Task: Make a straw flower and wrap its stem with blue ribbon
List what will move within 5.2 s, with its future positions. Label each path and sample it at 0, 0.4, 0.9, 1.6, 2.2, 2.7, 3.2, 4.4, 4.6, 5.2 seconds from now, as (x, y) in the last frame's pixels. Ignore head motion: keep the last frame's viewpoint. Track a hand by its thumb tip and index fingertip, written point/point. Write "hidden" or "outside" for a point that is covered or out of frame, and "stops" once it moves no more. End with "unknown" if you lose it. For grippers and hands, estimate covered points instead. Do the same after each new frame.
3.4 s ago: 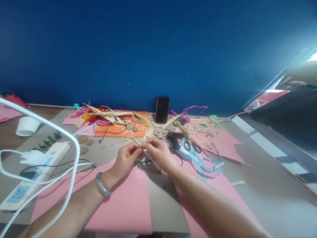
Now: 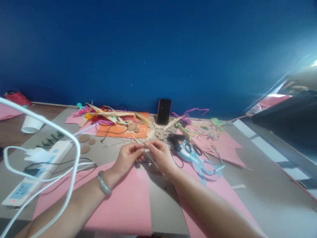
straw flower on a thin stick: (148, 153) (147, 152) (146, 150) (138, 145) (131, 140) (127, 136) (139, 148) (146, 150) stops
left hand: (146, 150)/(145, 149) (146, 149)/(144, 150) (140, 144)/(140, 144) (128, 135)/(127, 134) (123, 131)/(122, 131) (124, 132)/(123, 131) (131, 136)/(130, 135) (139, 144)/(139, 142) stops
right hand: (145, 143)/(146, 146) (145, 144)/(145, 147) (146, 144)/(145, 143) (144, 148)/(143, 149) (140, 148)/(136, 149) (132, 144)/(129, 146) (140, 141)/(142, 144) (144, 139)/(144, 144) stops

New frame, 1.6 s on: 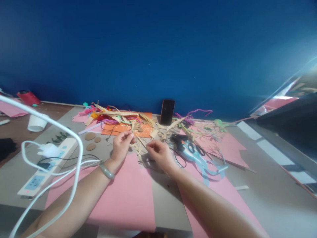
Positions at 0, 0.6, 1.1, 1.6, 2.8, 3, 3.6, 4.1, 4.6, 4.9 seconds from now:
straw flower on a thin stick: (142, 143) (135, 139) (132, 136) (144, 146) (150, 149) (150, 149) (150, 149) (149, 148) (148, 148) (151, 150)
left hand: (133, 134)/(132, 133) (128, 130)/(127, 130) (129, 131)/(128, 130) (136, 135)/(135, 134) (144, 143)/(144, 141) (144, 144)/(144, 141) (144, 143)/(144, 141) (144, 144)/(143, 143) (145, 146)/(144, 145) (146, 145)/(145, 145)
right hand: (148, 147)/(147, 148) (144, 147)/(140, 148) (136, 143)/(133, 145) (145, 140)/(146, 143) (148, 138)/(149, 143) (148, 138)/(148, 143) (148, 138)/(148, 143) stops

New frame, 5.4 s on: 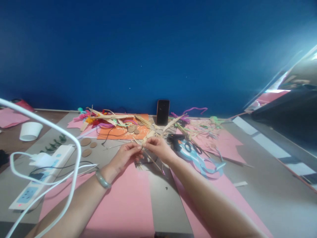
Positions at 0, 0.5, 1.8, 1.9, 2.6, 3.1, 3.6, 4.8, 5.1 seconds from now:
black hot glue gun: (174, 139) (174, 139) (174, 139) (174, 139) (174, 139) (174, 139) (171, 139) (149, 135) (148, 136)
left hand: (141, 147)/(141, 149) (143, 149)/(142, 152) (143, 149)/(141, 149) (143, 149)/(141, 149) (142, 147)/(141, 147) (142, 148)/(141, 148) (137, 142)/(135, 143) (133, 139)/(133, 142) (134, 139)/(134, 142)
right hand: (142, 143)/(146, 147) (142, 145)/(146, 147) (142, 144)/(144, 147) (142, 144)/(144, 146) (142, 143)/(144, 147) (142, 144)/(144, 147) (174, 140)/(175, 139) (146, 141)/(152, 148) (146, 142)/(151, 149)

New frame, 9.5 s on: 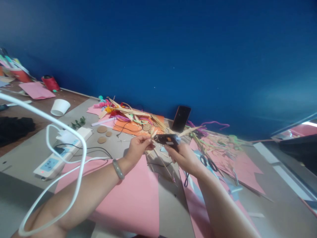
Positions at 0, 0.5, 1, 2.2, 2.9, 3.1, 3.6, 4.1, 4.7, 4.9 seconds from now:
straw flower on a thin stick: (158, 155) (158, 155) (158, 154) (157, 154) (156, 152) (157, 152) (160, 156) (165, 159) stops
black hot glue gun: (168, 140) (168, 140) (168, 140) (171, 138) (178, 136) (175, 139) (176, 145) (181, 139) stops
left hand: (153, 139)/(152, 141) (153, 138)/(152, 141) (153, 138)/(152, 140) (152, 136)/(151, 138) (148, 134)/(147, 135) (150, 136)/(149, 137) (156, 143)/(155, 143) (162, 153)/(160, 154) (162, 152)/(160, 152) (160, 148)/(158, 149)
right hand: (165, 145)/(172, 156) (166, 144)/(172, 155) (166, 145)/(171, 155) (168, 143)/(174, 157) (175, 142)/(178, 147) (178, 145)/(180, 143) (177, 149)/(180, 142) (164, 149)/(164, 152) (166, 147)/(166, 150) (169, 141)/(170, 145)

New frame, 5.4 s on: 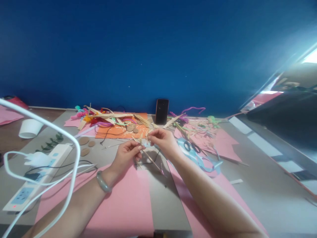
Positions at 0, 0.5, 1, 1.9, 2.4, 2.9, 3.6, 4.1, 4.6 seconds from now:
straw flower on a thin stick: (146, 153) (149, 153) (148, 152) (148, 153) (148, 153) (148, 153) (146, 152) (142, 146) (141, 146)
right hand: (147, 136)/(150, 136) (148, 137)/(150, 138) (149, 137)/(149, 138) (147, 139)/(148, 140) (147, 140)/(147, 140) (147, 141)/(147, 141) (144, 144)/(143, 144) (143, 145)/(141, 148) (142, 145)/(140, 148)

